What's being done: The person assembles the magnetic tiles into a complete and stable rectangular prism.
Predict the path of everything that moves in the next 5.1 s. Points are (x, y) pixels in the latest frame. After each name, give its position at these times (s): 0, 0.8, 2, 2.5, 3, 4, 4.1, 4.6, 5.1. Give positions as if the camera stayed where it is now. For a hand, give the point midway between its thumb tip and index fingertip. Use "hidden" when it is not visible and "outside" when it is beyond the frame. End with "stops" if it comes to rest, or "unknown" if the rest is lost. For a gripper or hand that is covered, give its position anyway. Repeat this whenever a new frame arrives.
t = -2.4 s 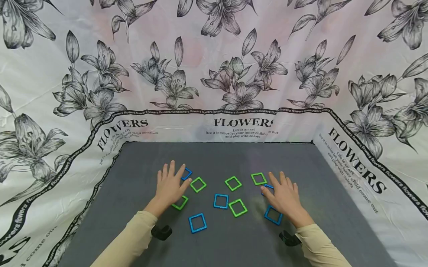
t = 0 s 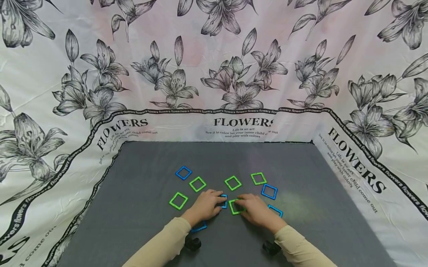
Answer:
left hand: (227, 201) (225, 205) (226, 204) (226, 204) (226, 204) (207, 182) stops

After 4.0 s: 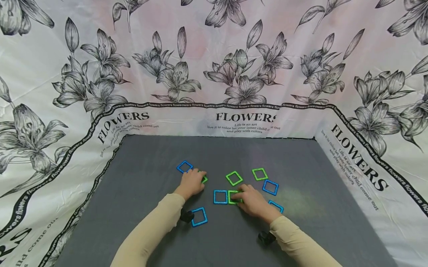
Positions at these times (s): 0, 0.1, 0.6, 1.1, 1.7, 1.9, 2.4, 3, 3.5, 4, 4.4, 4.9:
green square magnetic tile: (203, 179) (203, 180) (204, 180) (203, 180) (206, 180) (208, 182) (212, 192) stops
left hand: (208, 178) (208, 178) (209, 179) (209, 180) (212, 180) (215, 182) (217, 190) (219, 194) (218, 194) (218, 192) stops

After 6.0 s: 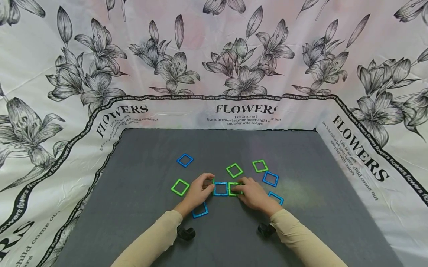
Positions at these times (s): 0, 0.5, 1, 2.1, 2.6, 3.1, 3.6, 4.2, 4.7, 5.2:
green square magnetic tile: (234, 170) (234, 170) (233, 170) (232, 169) (234, 169) (234, 168) (226, 172) (220, 176) stops
right hand: (238, 192) (236, 177) (233, 171) (234, 171) (237, 167) (237, 165) (230, 167) (224, 170) stops

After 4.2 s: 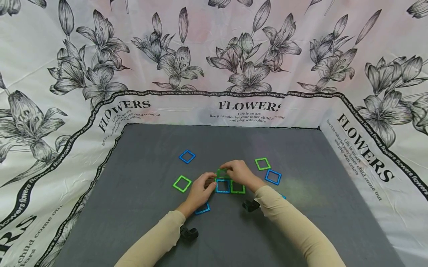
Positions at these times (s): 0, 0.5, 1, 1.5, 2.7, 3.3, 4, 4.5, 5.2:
green square magnetic tile: (237, 187) (237, 187) (237, 187) (237, 187) (238, 189) (236, 191) (236, 191) (236, 192) (231, 194)
left hand: (220, 178) (220, 178) (220, 179) (220, 178) (221, 179) (220, 178) (211, 180) (211, 179) (211, 171)

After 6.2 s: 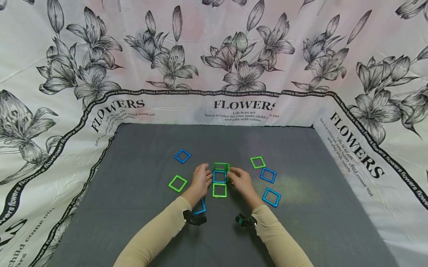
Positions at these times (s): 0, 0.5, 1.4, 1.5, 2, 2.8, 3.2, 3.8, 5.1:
blue square magnetic tile: (183, 156) (183, 156) (183, 156) (183, 156) (183, 156) (186, 154) (187, 155) (190, 156) (192, 162)
left hand: (210, 164) (215, 164) (218, 162) (218, 162) (216, 161) (191, 150) (192, 153) (193, 155) (195, 154)

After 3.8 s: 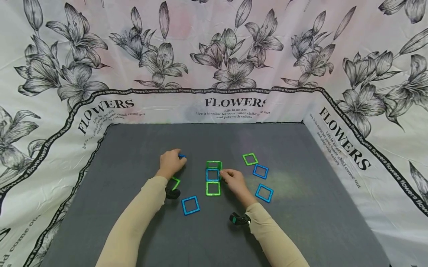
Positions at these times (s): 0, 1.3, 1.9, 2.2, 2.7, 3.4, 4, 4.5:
blue square magnetic tile: (182, 156) (184, 161) (200, 168) (202, 169) (205, 170) stops
left hand: (186, 154) (188, 153) (203, 160) (205, 162) (209, 163) stops

